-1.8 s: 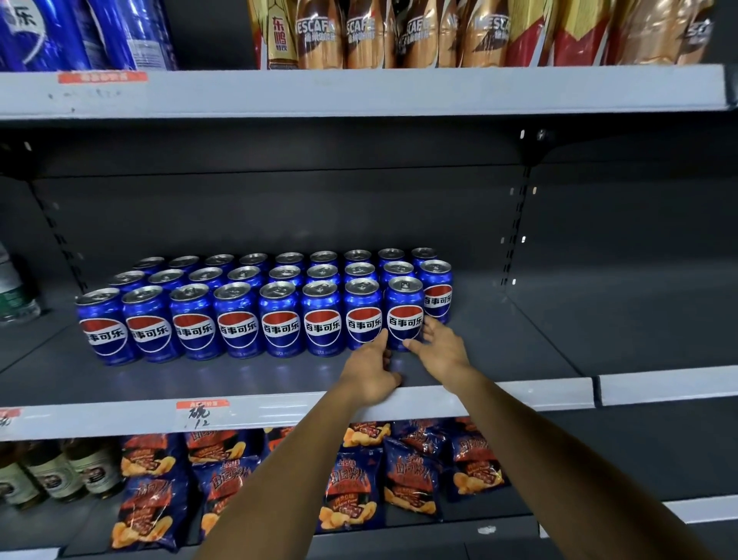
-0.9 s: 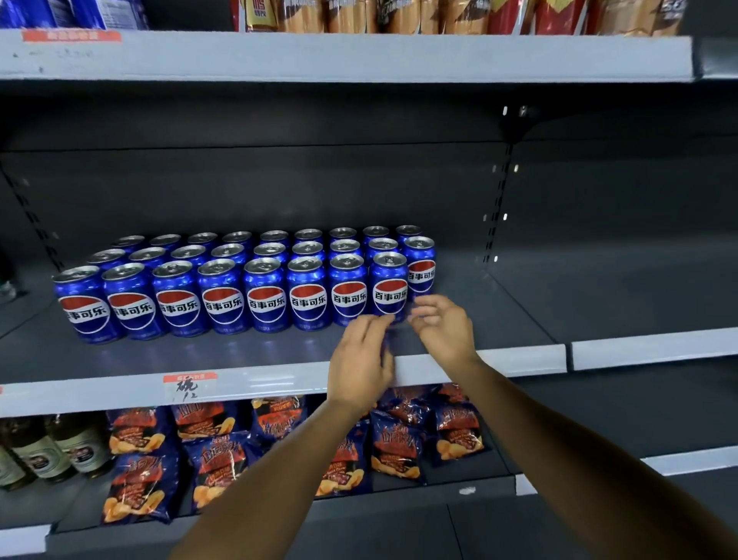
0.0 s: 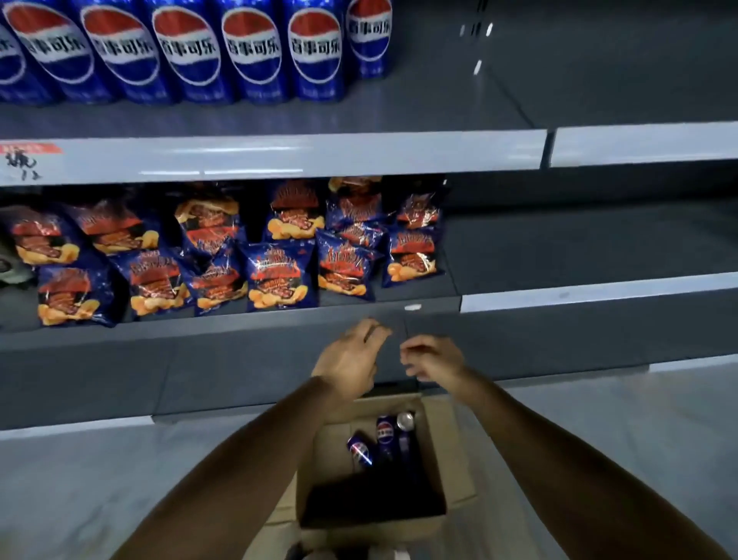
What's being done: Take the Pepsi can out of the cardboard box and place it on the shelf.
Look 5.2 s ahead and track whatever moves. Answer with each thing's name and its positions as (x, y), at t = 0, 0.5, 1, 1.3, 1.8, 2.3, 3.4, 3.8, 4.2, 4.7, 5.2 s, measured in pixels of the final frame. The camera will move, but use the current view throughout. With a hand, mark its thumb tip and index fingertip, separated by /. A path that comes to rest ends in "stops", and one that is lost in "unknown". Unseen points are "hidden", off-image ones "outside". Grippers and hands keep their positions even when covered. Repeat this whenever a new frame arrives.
blue Pepsi can: (361, 451) (361, 451) (361, 451) (361, 451) (360, 448) (358, 452) (342, 401) (343, 321) (355, 195) (377, 50) (380, 54)
left hand: (369, 355)/(388, 322) (334, 438)/(343, 404) (352, 466)/(341, 460) (364, 458)/(360, 464) (371, 449)/(362, 452) (367, 455)/(357, 453) (364, 411)/(348, 386) (378, 341)/(352, 299) (392, 211)/(346, 181) (354, 99)/(341, 55) (357, 98)/(352, 83)
right hand: (401, 355)/(399, 350) (386, 444)/(388, 437) (383, 465)/(384, 462) (378, 467)/(378, 468) (377, 463)/(375, 463) (381, 463)/(380, 461) (332, 438)/(346, 394) (328, 363)/(333, 323) (336, 251)/(332, 212) (349, 119)/(364, 66) (360, 113)/(374, 63)

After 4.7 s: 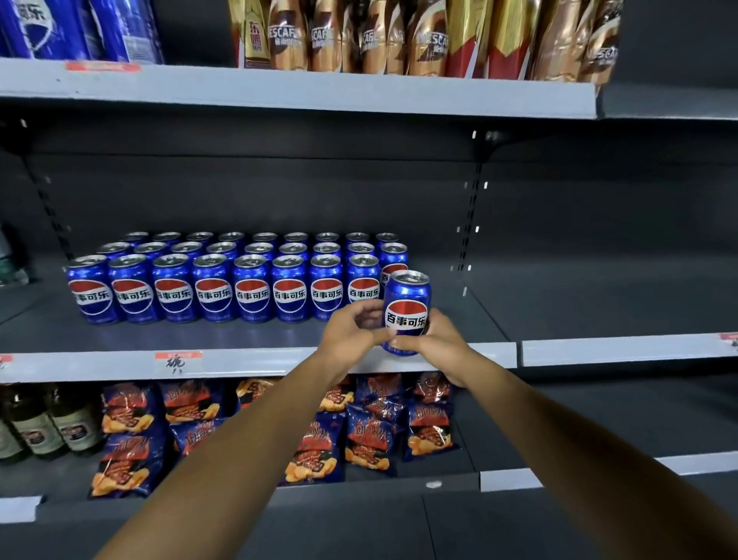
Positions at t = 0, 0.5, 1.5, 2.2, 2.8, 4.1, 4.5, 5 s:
blue Pepsi can: (406, 312) (405, 303) (400, 286) stops
left hand: (392, 333)/(384, 308) (391, 324)/(386, 313) (390, 320)/(380, 298) (392, 318)/(380, 296) (393, 319)/(381, 296) (378, 333)/(384, 319) (373, 415)/(383, 398) outside/(350, 546)
right hand: (389, 344)/(397, 313) (392, 332)/(400, 303) (390, 314)/(406, 289) (390, 312)/(408, 285) (388, 311)/(407, 291) (401, 326)/(418, 299) (415, 416)/(427, 388) outside

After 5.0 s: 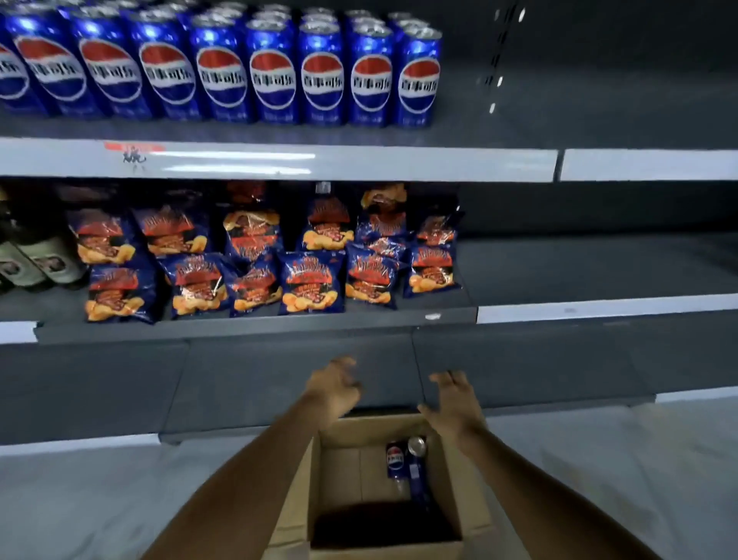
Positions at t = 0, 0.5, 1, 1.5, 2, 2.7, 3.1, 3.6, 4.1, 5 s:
blue Pepsi can: (416, 448) (416, 448) (416, 448) (411, 449) (409, 449) (368, 476) (366, 467) (361, 431) (342, 329) (243, 120)
left hand: (356, 382)/(354, 359) (352, 447)/(344, 430) (353, 466)/(349, 450) (364, 474)/(358, 460) (367, 485)/(362, 471) (359, 471)/(360, 483) (363, 462)/(366, 473) (361, 441)/(370, 430) (351, 331)/(347, 318) (229, 48)/(240, 80)
right hand: (417, 403)/(430, 372) (406, 458)/(411, 443) (401, 466)/(410, 444) (405, 461)/(413, 441) (401, 460)/(412, 437) (368, 474)/(377, 465) (374, 464)/(372, 461) (373, 428)/(360, 437) (362, 315)/(314, 362) (218, 137)/(228, 111)

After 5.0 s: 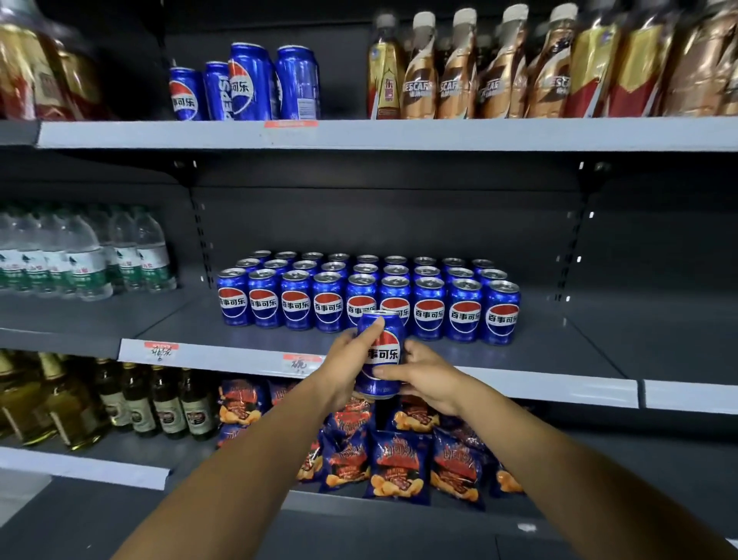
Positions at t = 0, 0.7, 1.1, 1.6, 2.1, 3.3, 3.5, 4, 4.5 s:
blue Pepsi can: (381, 353) (248, 306) (222, 310) (217, 310) (217, 310) (220, 312) (221, 312) (216, 307) (216, 307)
left hand: (386, 323)/(384, 331) (255, 313)/(250, 299) (228, 316)/(226, 304) (221, 319)/(219, 304) (219, 323)/(219, 304) (216, 334)/(222, 308) (199, 334)/(207, 298) (213, 339)/(213, 296) (322, 430)/(353, 403)
right hand: (369, 373)/(374, 350) (240, 326)/(250, 300) (213, 329)/(225, 304) (209, 332)/(224, 306) (209, 329)/(225, 307) (212, 335)/(230, 311) (218, 338)/(240, 309) (249, 334)/(250, 323) (353, 438)/(359, 436)

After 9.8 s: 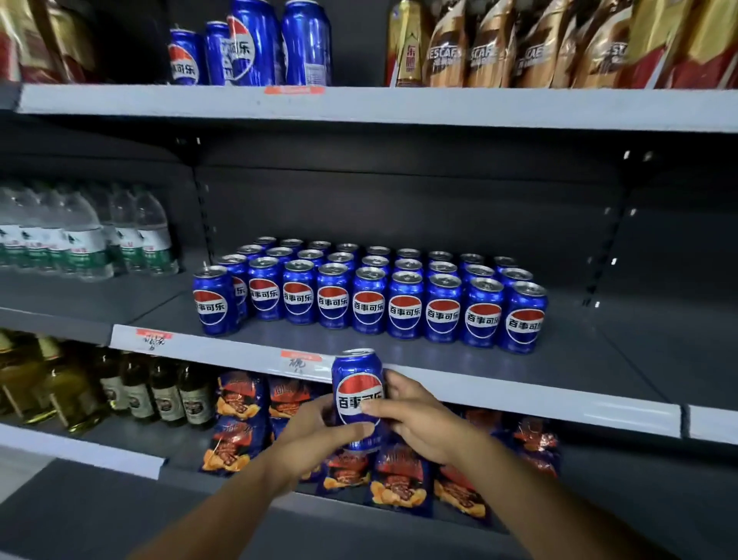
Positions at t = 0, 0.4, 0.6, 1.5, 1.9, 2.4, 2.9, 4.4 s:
blue Pepsi can: (359, 400) (295, 325) (268, 311) (241, 298) (237, 296) (231, 297) (233, 298) (236, 301)
left hand: (375, 431)/(369, 403) (313, 355)/(311, 333) (290, 340)/(287, 321) (255, 321)/(249, 325) (250, 323)/(235, 344) (243, 325)/(235, 341) (244, 325)/(239, 329) (407, 382)/(406, 392)
right hand: (359, 411)/(356, 380) (293, 343)/(305, 327) (271, 329)/(280, 315) (245, 321)/(265, 301) (249, 323)/(272, 305) (248, 327)/(267, 303) (250, 327)/(267, 301) (471, 401)/(465, 408)

